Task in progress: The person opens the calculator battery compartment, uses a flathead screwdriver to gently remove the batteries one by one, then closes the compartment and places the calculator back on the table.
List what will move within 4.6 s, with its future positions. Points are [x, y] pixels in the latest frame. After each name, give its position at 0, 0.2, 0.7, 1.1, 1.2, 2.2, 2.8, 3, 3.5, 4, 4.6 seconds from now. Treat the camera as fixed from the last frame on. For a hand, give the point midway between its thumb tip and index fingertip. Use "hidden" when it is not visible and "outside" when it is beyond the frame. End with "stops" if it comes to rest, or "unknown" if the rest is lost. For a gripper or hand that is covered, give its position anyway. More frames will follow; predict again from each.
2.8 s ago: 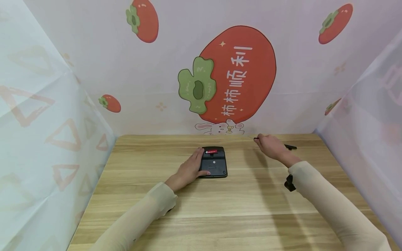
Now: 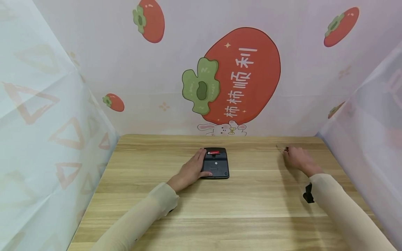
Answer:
yellow-handled screwdriver: [285, 151] [286, 152] [287, 153] [288, 154] [288, 154] [288, 154] [289, 155] [290, 157] [292, 162] stops
right hand: [286, 154] [287, 156] [287, 158] [287, 159] [287, 158] [286, 157] [285, 158] [285, 158] [286, 154] [281, 146] [268, 143]

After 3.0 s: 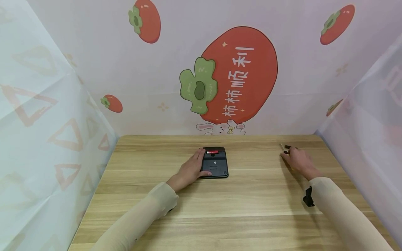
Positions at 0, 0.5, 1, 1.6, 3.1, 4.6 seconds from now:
right hand: [284, 157] [285, 152] [280, 145] [267, 142] [241, 141] [226, 142]

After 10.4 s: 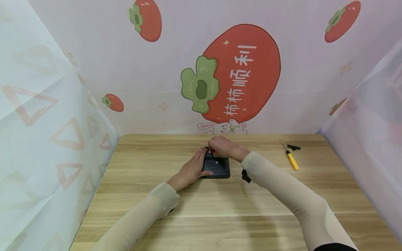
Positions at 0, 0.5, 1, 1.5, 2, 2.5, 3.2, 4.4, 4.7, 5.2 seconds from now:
red battery: [212, 151] [212, 151] [213, 151] [212, 150] [213, 148] [217, 147] [223, 147] [241, 147] [245, 147] [253, 146]
right hand: [209, 153] [209, 154] [209, 153] [208, 152] [210, 150] [213, 149] [219, 148] [238, 150] [244, 150] [254, 150]

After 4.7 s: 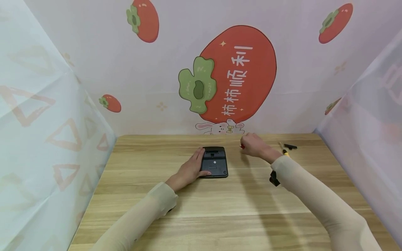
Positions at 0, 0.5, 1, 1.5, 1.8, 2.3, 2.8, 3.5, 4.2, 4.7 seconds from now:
red battery: [242, 146] [251, 146] [259, 146] [266, 145] [271, 145] [276, 147] [278, 150] [277, 153] stops
right hand: [241, 150] [251, 149] [259, 150] [267, 148] [271, 148] [276, 150] [278, 152] stops

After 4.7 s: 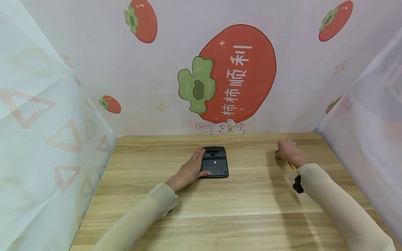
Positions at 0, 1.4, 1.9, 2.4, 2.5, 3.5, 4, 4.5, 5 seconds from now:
right hand: [277, 154] [277, 153] [278, 145] [281, 140] [283, 140] [289, 145] [288, 146] stops

